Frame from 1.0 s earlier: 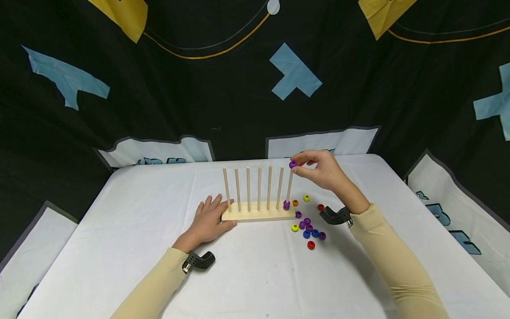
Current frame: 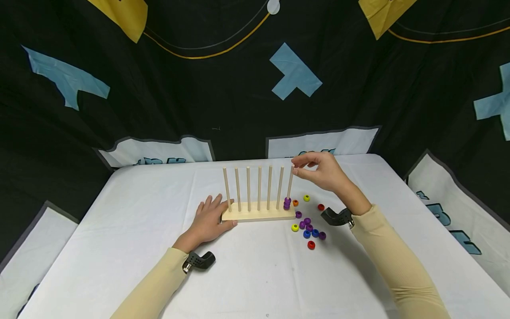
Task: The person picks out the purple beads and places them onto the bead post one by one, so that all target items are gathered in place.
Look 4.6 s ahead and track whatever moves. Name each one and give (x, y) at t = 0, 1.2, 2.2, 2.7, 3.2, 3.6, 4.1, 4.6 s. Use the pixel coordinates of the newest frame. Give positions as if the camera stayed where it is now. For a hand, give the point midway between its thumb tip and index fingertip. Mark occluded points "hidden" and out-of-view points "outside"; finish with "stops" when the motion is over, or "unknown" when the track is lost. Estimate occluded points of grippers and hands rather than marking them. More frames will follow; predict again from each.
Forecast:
right hand: (286, 166) (291, 182) (292, 198) (292, 204) (291, 208) (291, 210) stops

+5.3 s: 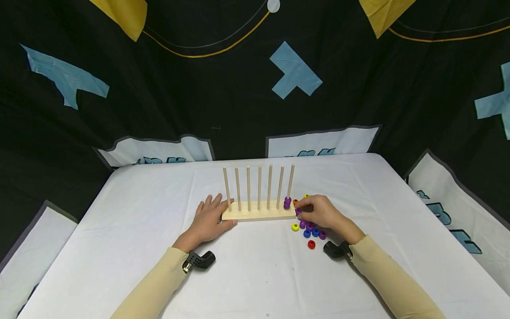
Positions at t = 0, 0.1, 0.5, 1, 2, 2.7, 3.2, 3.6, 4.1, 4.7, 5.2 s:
purple bead: (298, 212) (298, 212) (298, 210) (299, 208) (301, 204) (304, 192) (306, 183) (305, 172) (298, 161) (293, 162) (292, 164)
right hand: (290, 212) (290, 212) (290, 212) (290, 210) (291, 205) (295, 193) (297, 184) (296, 173) (289, 162) (284, 164) (284, 166)

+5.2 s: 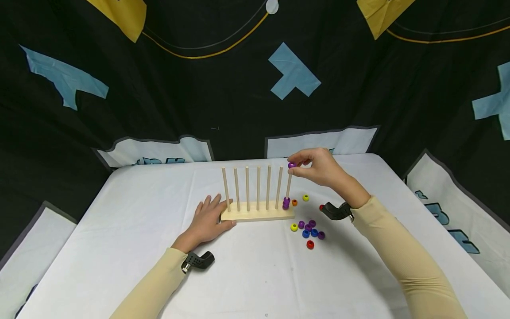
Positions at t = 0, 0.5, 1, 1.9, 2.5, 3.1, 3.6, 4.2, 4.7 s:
purple bead: (291, 165) (291, 166) (287, 196) stops
right hand: (283, 167) (283, 167) (284, 168) (290, 176) (294, 189) (301, 203) (305, 211) (305, 215) (305, 219)

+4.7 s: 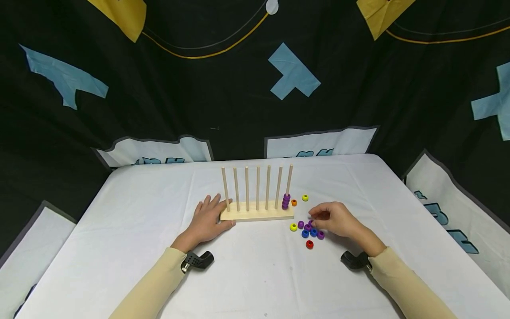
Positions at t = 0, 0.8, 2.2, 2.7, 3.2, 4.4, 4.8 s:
purple bead: (312, 223) (311, 222) (311, 220) (311, 219) (312, 217) (312, 189) (308, 175)
right hand: (304, 219) (304, 222) (303, 220) (303, 220) (303, 219) (304, 189) (299, 175)

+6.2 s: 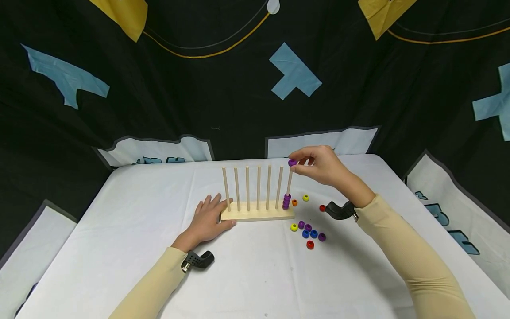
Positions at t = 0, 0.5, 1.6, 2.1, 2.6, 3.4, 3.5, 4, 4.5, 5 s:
purple bead: (292, 162) (291, 165) (287, 193) stops
right hand: (284, 164) (284, 166) (285, 168) (287, 172) (290, 177) (294, 193) (295, 196) (294, 209) (293, 218) (292, 223)

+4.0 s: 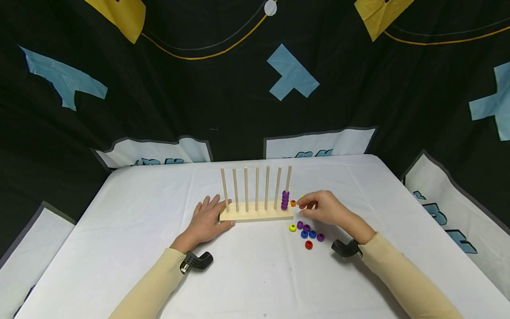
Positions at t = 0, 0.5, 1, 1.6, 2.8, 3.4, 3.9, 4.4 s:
purple bead: (300, 225) (300, 225) (300, 225) (299, 223) (301, 218) (301, 213) (302, 208) (302, 193)
right hand: (293, 209) (291, 219) (290, 223) (291, 223) (291, 221) (291, 214) (294, 209) (293, 194)

